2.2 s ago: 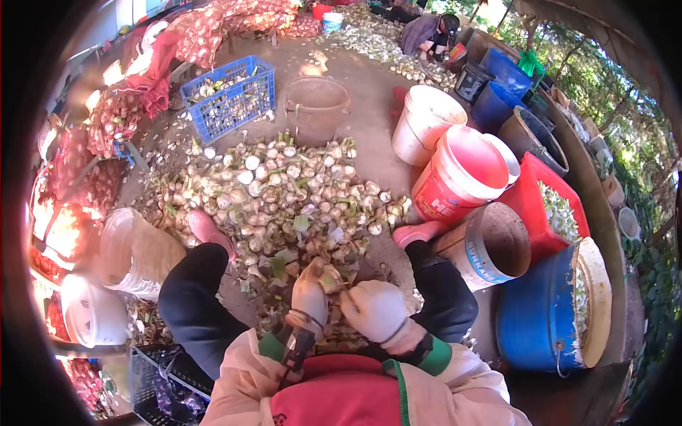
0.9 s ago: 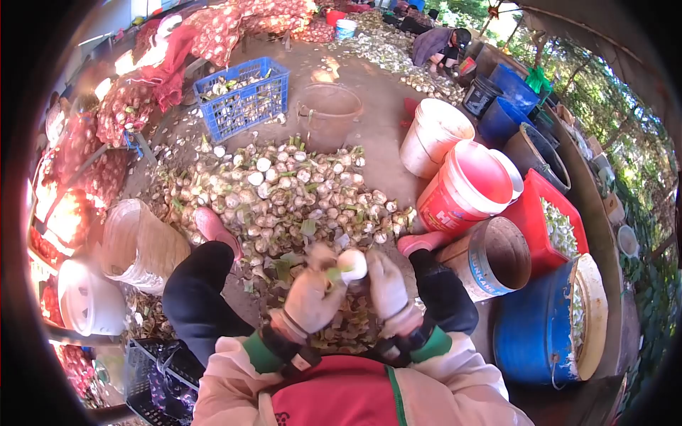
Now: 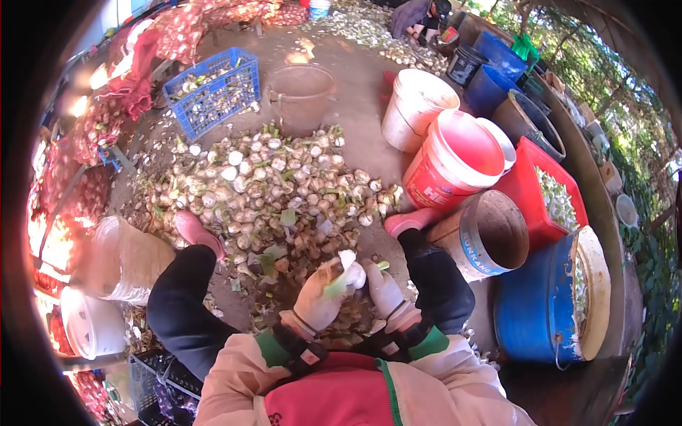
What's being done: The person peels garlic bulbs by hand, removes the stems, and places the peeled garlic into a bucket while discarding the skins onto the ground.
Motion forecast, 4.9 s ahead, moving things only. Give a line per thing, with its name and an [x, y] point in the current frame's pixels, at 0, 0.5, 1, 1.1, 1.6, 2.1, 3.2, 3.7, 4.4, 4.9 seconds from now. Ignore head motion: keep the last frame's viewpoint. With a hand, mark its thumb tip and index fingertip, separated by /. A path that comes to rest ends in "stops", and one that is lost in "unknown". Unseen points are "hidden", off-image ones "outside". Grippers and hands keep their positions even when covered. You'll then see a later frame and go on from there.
garlic bulb with green stem: [353, 276] [354, 265] [487, 217] hidden hidden hidden hidden hidden hidden hidden
garlic bulb with green stem: hidden hidden hidden [350, 232] [304, 261] [334, 271] [348, 275] [327, 264] [343, 277] [494, 221]
left hand: [332, 272]/[347, 262] [344, 270]/[343, 259] [331, 304]/[334, 301] [330, 287]/[328, 285] [288, 246]/[302, 247] [308, 256]/[325, 251] [322, 275]/[329, 276] [318, 288]/[316, 279] [271, 234]/[264, 227] [356, 296]/[358, 292]
right hand: [364, 271]/[360, 265] [363, 270]/[356, 259] [386, 215]/[393, 199] [349, 237]/[352, 228] [314, 257]/[325, 265] [327, 287]/[338, 250] [352, 254]/[334, 257] [339, 270]/[336, 255] [356, 263]/[341, 257] [495, 219]/[502, 209]

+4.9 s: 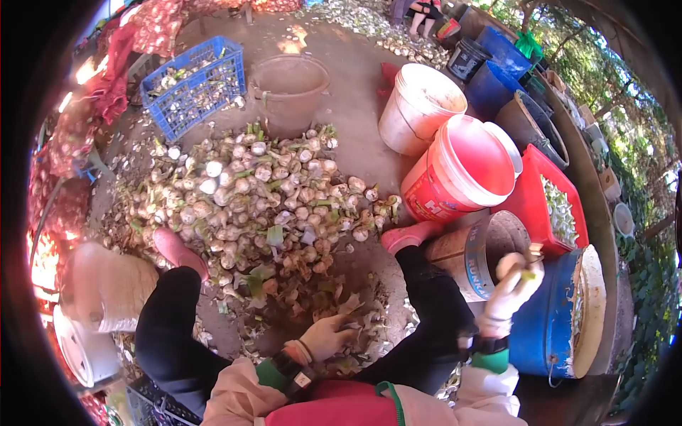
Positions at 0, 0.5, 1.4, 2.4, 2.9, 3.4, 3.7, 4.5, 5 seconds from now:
garlic bulb with green stem: hidden [357, 228] [313, 336] [362, 317] [365, 305] [368, 323] [327, 318] hidden hidden
left hand: [354, 337]/[355, 331] [322, 290]/[321, 294] [297, 315]/[311, 298] [348, 333]/[345, 323] [353, 340]/[355, 332] [242, 296]/[251, 288] [331, 343]/[325, 331] [338, 326]/[337, 324] [321, 296]/[321, 299]
right hand: [512, 264]/[521, 253] [350, 234]/[358, 225] [322, 363]/[331, 332] [377, 321]/[365, 307] [368, 315]/[388, 271] [379, 301]/[359, 298] [340, 306]/[330, 297] [469, 262]/[473, 252] [384, 204]/[389, 193]

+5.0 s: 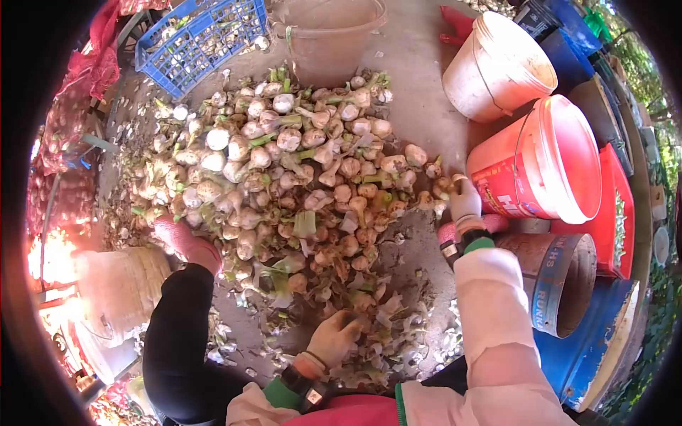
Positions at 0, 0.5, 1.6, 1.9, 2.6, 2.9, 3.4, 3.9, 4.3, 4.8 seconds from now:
garlic bulb with long green stem: [451, 187] [326, 343] outside [395, 421] [339, 380] [287, 392] [339, 411] [404, 399] outside [387, 406]
left hand: [362, 326]/[361, 321] [303, 334]/[324, 324] outside outside outside [281, 401]/[266, 382] [294, 402]/[303, 403] [325, 404]/[333, 380] outside/[313, 407] [268, 381]/[295, 365]
right hand: [450, 190]/[458, 177] [358, 369]/[371, 373] outside outside/[393, 421] [362, 375]/[344, 353] [313, 393]/[299, 365] outside/[367, 398] [445, 407]/[409, 389] outside/[361, 418] [409, 398]/[381, 376]

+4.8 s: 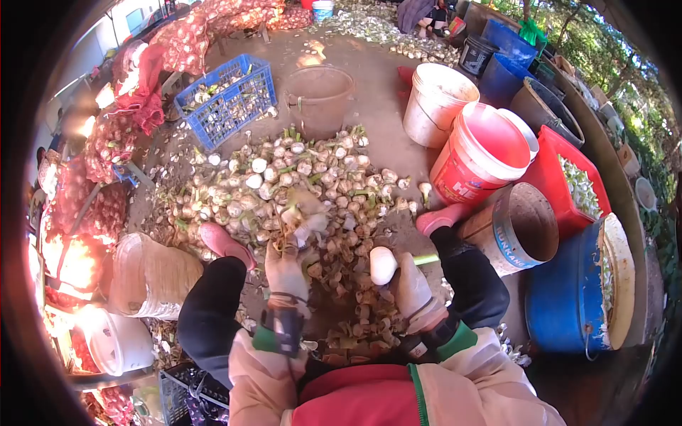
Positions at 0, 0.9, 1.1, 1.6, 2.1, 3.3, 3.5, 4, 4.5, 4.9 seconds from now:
garlic bulb with long green stem: [383, 265] [447, 174] [440, 226] hidden hidden hidden hidden hidden hidden hidden
large garlic bulb: [389, 177] [389, 177] [389, 177] [389, 177] [393, 176] [331, 286] [314, 304] [307, 310] [319, 264] [322, 256]
left hand: [305, 243]/[322, 234] [372, 281]/[372, 286] [374, 302]/[381, 301] [371, 290]/[368, 288] [353, 267]/[357, 271] [299, 297]/[309, 296] [305, 325]/[313, 327] [283, 324]/[291, 299] [309, 280]/[306, 266] [301, 267]/[302, 266]
right hand: [395, 253]/[376, 251] [446, 173]/[447, 169] [451, 211]/[449, 209] [444, 180]/[444, 175] [393, 181]/[392, 168] [328, 304]/[331, 264] [322, 318]/[303, 299] [302, 331]/[299, 297] [310, 280]/[319, 246] [315, 272]/[325, 242]

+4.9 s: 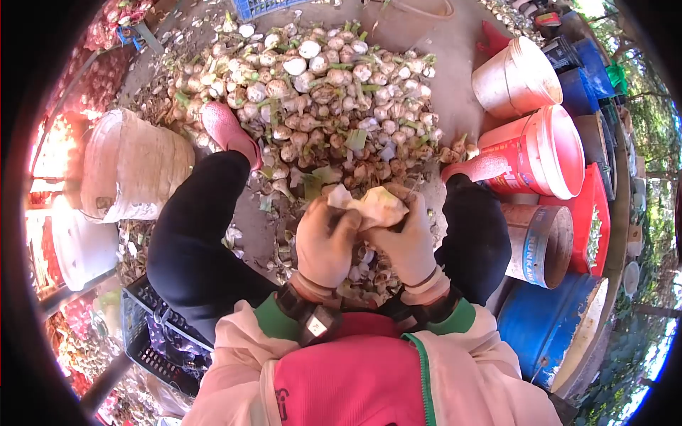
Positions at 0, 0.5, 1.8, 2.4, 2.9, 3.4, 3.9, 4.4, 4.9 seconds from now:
large garlic bulb: [383, 208] [391, 234] [404, 235] [421, 258] [383, 269] [387, 243] [408, 282] [402, 297] [379, 259]
left hand: [351, 213]/[351, 211] [365, 244]/[365, 209] [229, 171]/[244, 184] [385, 255]/[395, 228] [348, 278]/[335, 277] [360, 271]/[346, 262] [346, 266]/[346, 227] [332, 215]/[345, 208] [361, 238]/[364, 220]
right hand: [367, 226]/[393, 190] [381, 261]/[403, 202] [434, 253]/[406, 210] [431, 277]/[429, 243] [399, 300]/[384, 246] [390, 274]/[395, 233] [429, 301]/[423, 250] [429, 306]/[406, 260] [378, 277]/[387, 233]

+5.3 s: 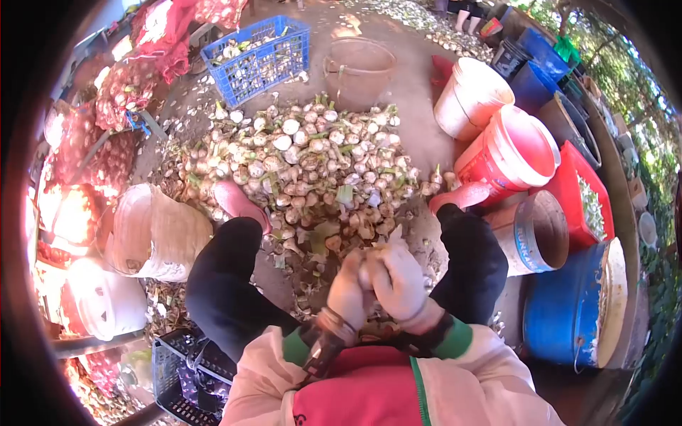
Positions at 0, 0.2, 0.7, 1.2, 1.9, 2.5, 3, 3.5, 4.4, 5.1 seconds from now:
large garlic bulb: [370, 272] [375, 275] [374, 280] [395, 258] hidden hidden hidden hidden hidden hidden
small garlic bulb with green stem: [450, 178] [450, 178] [450, 178] [450, 178] [450, 167] [366, 242] [334, 263] [381, 253] [375, 284] [395, 265]
left hand: [354, 255]/[375, 254] [352, 255]/[378, 254] [355, 254]/[373, 242] [372, 251]/[389, 261] [357, 251]/[361, 250] [340, 232]/[357, 230] [309, 245]/[326, 240] [357, 256]/[362, 243] [383, 287]/[371, 263] [360, 266]/[358, 264]
right hand: [367, 268]/[373, 253] [390, 229]/[382, 228] [394, 285]/[399, 281] [398, 269]/[396, 239] [445, 174]/[450, 166] [376, 223]/[380, 214] [374, 277]/[386, 259] [393, 246]/[381, 241] [401, 271]/[396, 268] [425, 271]/[421, 262]

